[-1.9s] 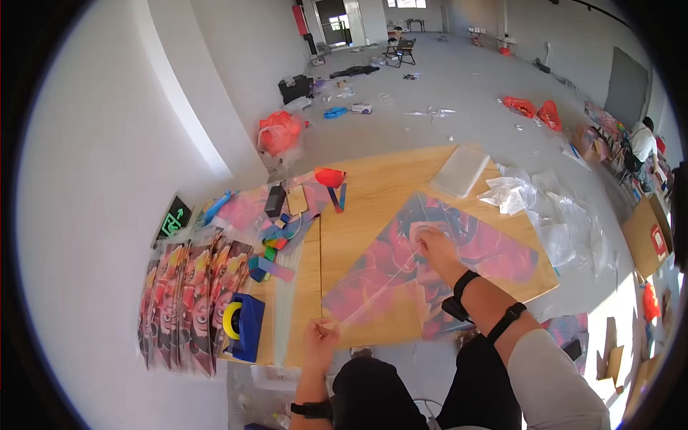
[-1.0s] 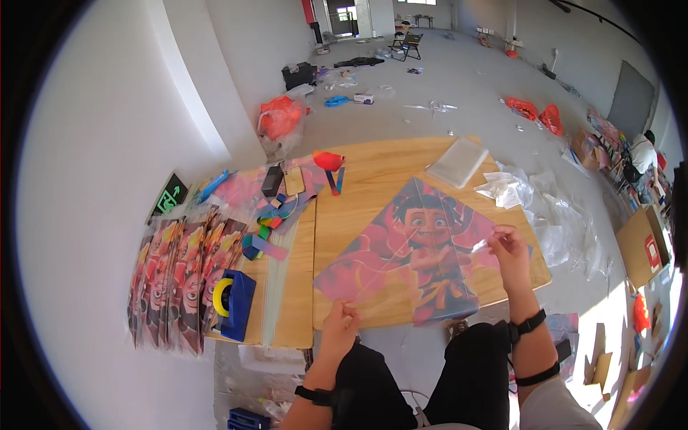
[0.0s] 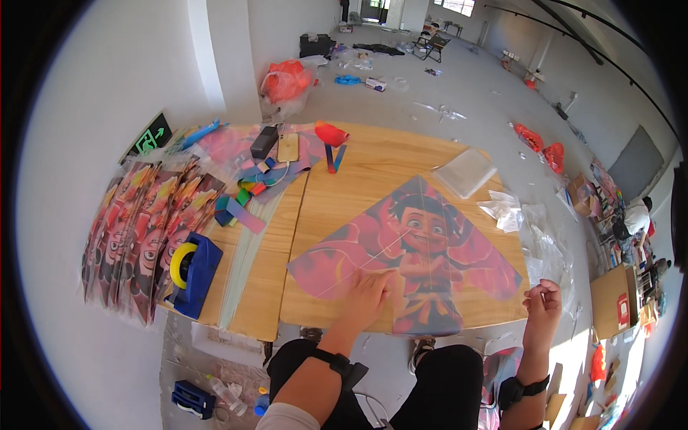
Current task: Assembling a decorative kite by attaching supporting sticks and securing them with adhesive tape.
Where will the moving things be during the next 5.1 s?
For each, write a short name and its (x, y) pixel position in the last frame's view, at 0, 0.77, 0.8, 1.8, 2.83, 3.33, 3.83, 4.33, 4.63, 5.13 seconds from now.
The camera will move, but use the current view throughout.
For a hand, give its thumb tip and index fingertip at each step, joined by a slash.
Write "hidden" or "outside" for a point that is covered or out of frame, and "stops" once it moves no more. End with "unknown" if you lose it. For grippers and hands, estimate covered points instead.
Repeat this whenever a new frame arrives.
thin white kite stick: (457, 286) (441, 272) (441, 271) hidden hidden (439, 270) (440, 270) (439, 270) (443, 266) (372, 225)
left hand: (386, 292)/(392, 273) (372, 266)/(376, 244) (372, 265)/(376, 243) (368, 261)/(372, 237) (366, 259)/(370, 234) (365, 259)/(369, 234) (365, 258)/(368, 234) (364, 258)/(367, 234) (369, 259)/(371, 233) (316, 274)/(301, 246)
right hand: (534, 292)/(541, 282) (524, 268)/(528, 259) (523, 267)/(528, 258) unknown

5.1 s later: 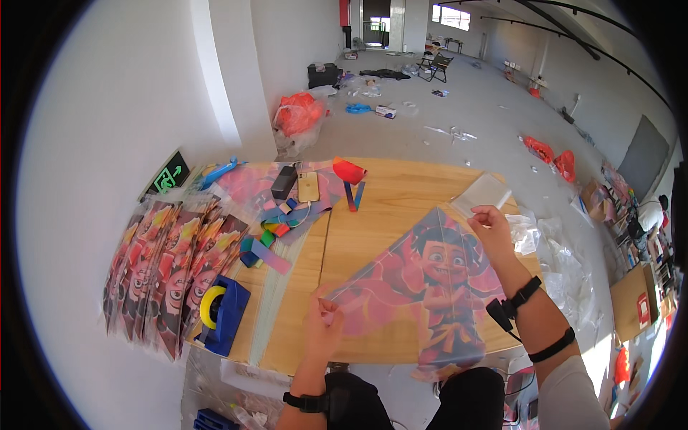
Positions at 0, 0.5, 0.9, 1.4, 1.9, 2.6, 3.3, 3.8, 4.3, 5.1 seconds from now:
thin white kite stick: (396, 263) (370, 271) stops
left hand: (344, 312)/(328, 286) (323, 310)/(309, 292) (320, 308)/(302, 290) (320, 308)/(302, 290) (323, 309)/(306, 291) stops
right hand: (471, 222)/(473, 212) (419, 226)/(420, 217) (412, 229)/(414, 222) (412, 232)/(415, 224) (417, 232)/(420, 226) (414, 234)/(415, 230) stops

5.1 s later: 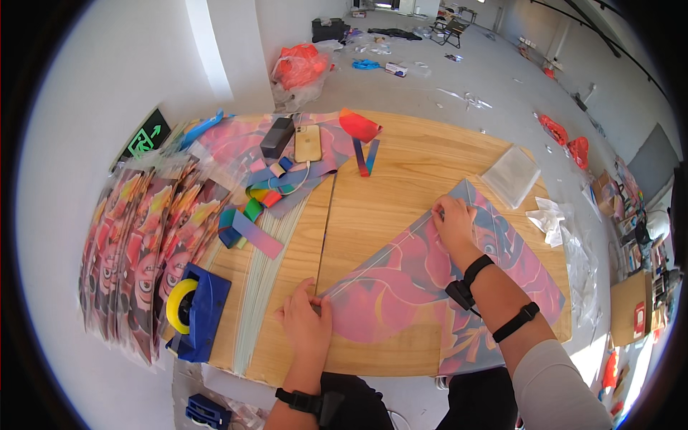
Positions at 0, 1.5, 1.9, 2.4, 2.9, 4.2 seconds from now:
left hand: (326, 301)/(312, 282) (346, 329)/(343, 295) stops
right hand: (436, 213)/(437, 211) (434, 214)/(435, 209) (390, 252)/(384, 235) (377, 279)/(370, 257) (426, 230)/(428, 211) (390, 262)/(398, 235)

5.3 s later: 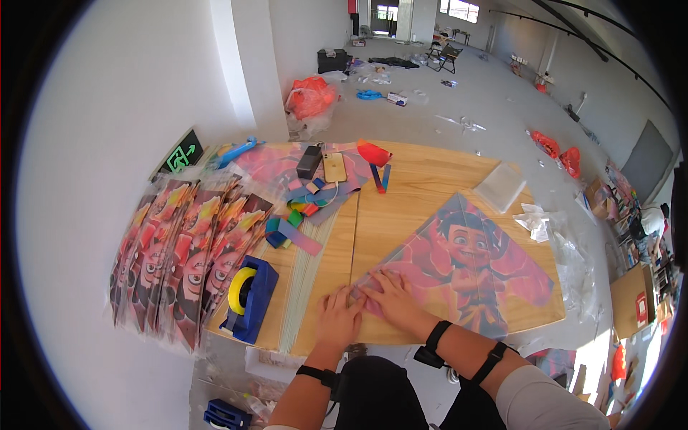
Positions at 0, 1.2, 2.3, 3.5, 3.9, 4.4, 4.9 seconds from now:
strip of clear tape: hidden hidden hidden hidden (224, 310) (221, 325) hidden
left hand: (358, 312)/(363, 298) (344, 303)/(341, 283) (215, 285)/(227, 297) (234, 323)/(232, 324) (229, 320)/(224, 318) (223, 325)/(222, 324) outside/(314, 405)
right hand: (376, 302)/(364, 287) (494, 385)/(491, 375) (508, 384)/(507, 377) (510, 383)/(506, 378) (509, 383)/(505, 378) (508, 385)/(506, 380) (494, 386)/(494, 377)

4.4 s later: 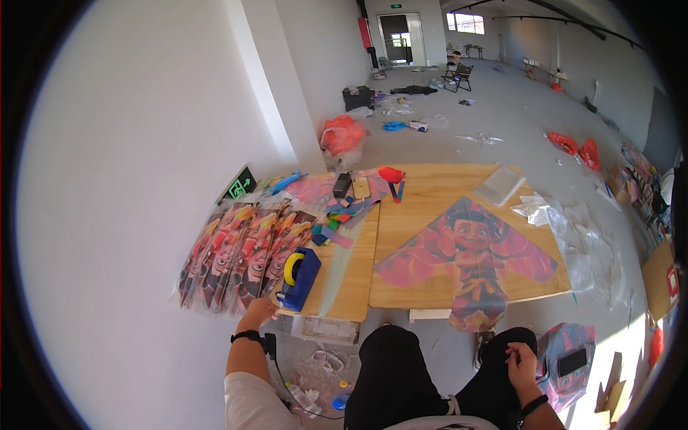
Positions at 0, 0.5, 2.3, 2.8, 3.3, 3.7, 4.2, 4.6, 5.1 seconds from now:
strip of clear tape: (275, 307) hidden (453, 346) (443, 289) (431, 238) stops
left hand: (277, 307)/(276, 307) (329, 356)/(336, 328) (447, 338)/(443, 334) (437, 281)/(432, 280) (424, 237)/(420, 237) (424, 235)/(420, 235) (424, 236)/(420, 236) (424, 236)/(421, 235) (421, 240)/(427, 236)
right hand: (516, 353)/(512, 346) (498, 349)/(497, 340) (462, 354)/(462, 354) (451, 291)/(455, 298) (438, 243)/(440, 252) (436, 240)/(440, 247) (436, 240)/(439, 247) (440, 242)/(444, 248) (440, 250)/(442, 252)

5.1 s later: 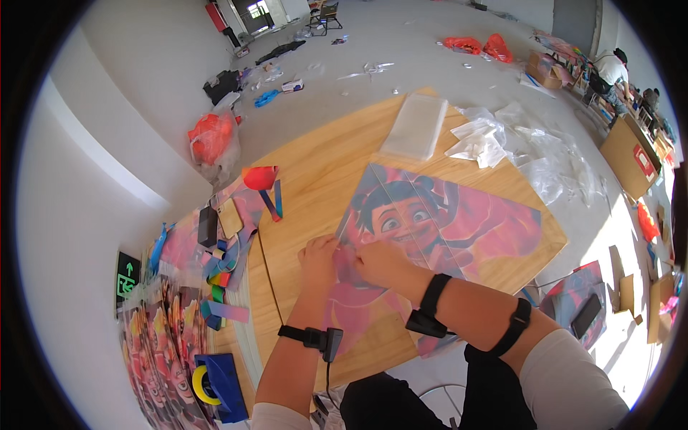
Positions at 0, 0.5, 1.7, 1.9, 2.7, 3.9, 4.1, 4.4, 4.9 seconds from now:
left hand: (328, 255)/(334, 245) (323, 263)/(339, 247) outside outside (215, 398)/(218, 393) (225, 418)/(227, 416) (230, 420)/(231, 416) (235, 420)/(237, 416) (235, 417)/(239, 417)
right hand: (360, 265)/(364, 263) (475, 400)/(470, 403) (557, 382)/(550, 387) (564, 381)/(558, 385) (553, 366)/(544, 366) (516, 360)/(511, 368) (516, 360)/(511, 367) stops

